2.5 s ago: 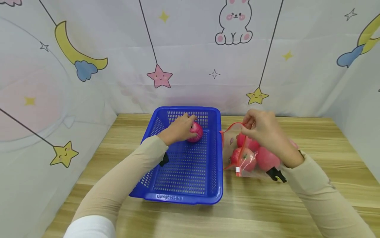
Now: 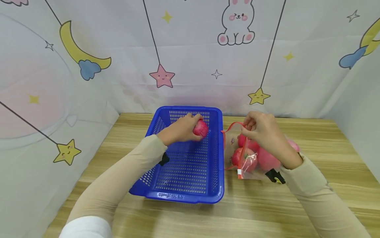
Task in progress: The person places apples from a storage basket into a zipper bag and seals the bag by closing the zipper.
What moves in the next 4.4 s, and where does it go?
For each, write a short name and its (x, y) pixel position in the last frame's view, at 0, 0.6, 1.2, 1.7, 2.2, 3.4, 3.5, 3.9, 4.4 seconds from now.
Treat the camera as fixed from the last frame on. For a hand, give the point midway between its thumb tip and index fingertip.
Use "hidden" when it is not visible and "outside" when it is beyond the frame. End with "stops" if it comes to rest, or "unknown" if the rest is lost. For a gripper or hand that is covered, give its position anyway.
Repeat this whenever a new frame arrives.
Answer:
red streaked apple: (200, 129) (203, 128) (217, 134) (229, 141) (235, 142) (241, 143) (243, 145) (243, 146) (252, 144)
left hand: (199, 128) (203, 128) (217, 133) (228, 138) (233, 139) (236, 139) (235, 141) (230, 146) (228, 144)

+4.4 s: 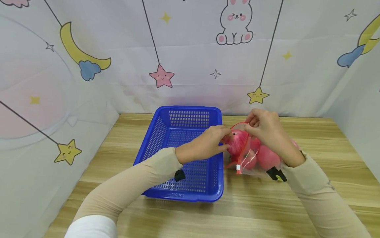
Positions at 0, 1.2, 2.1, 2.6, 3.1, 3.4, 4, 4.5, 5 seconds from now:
clear zipper bag with red seal: (259, 152) (263, 148) (268, 148) stops
left hand: (227, 143) (230, 151) (243, 152) (243, 155) (244, 156) (244, 157) (243, 158) stops
right hand: (241, 125) (253, 115) (261, 112) (261, 113) (257, 115) (250, 112) (238, 108) (224, 122) (225, 126)

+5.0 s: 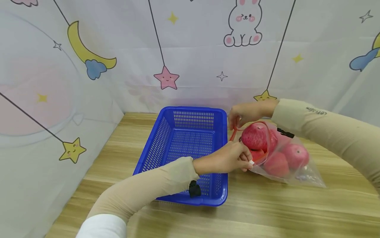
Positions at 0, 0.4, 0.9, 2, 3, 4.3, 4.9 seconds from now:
clear zipper bag with red seal: (275, 152) (275, 152) (275, 151) (268, 149) (265, 140) (264, 153) (261, 151)
left hand: (247, 166) (245, 165) (241, 162) (227, 141) (223, 119) (223, 132) (218, 131)
right hand: (230, 129) (237, 126) (249, 117) (276, 103) (311, 108) (297, 134) (289, 125)

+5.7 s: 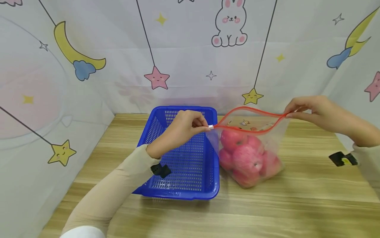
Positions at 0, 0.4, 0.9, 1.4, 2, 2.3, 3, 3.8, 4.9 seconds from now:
clear zipper bag with red seal: (249, 147) (249, 146) (248, 146) (247, 147) (248, 147) (249, 148) (250, 150) (250, 150) (247, 155)
left hand: (205, 130) (207, 127) (208, 127) (211, 128) (211, 127) (212, 127) (213, 127) (214, 127) (212, 132)
right hand: (280, 118) (283, 114) (278, 113) (269, 107) (252, 112) (240, 119) (224, 126) (216, 129) (214, 133)

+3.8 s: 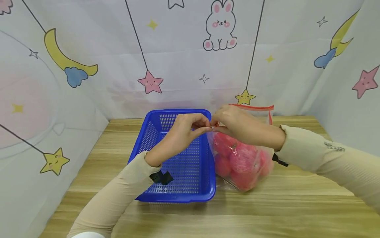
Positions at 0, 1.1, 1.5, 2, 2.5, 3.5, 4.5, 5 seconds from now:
left hand: (207, 129) (206, 134) (205, 134) (206, 134) stops

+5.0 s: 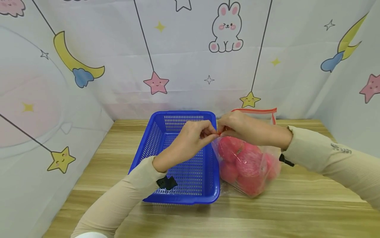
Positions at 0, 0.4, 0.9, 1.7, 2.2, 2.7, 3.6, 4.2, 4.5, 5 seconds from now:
right hand: (218, 135) (219, 135) (220, 136) (222, 136) (223, 136) (223, 136) (225, 136) stops

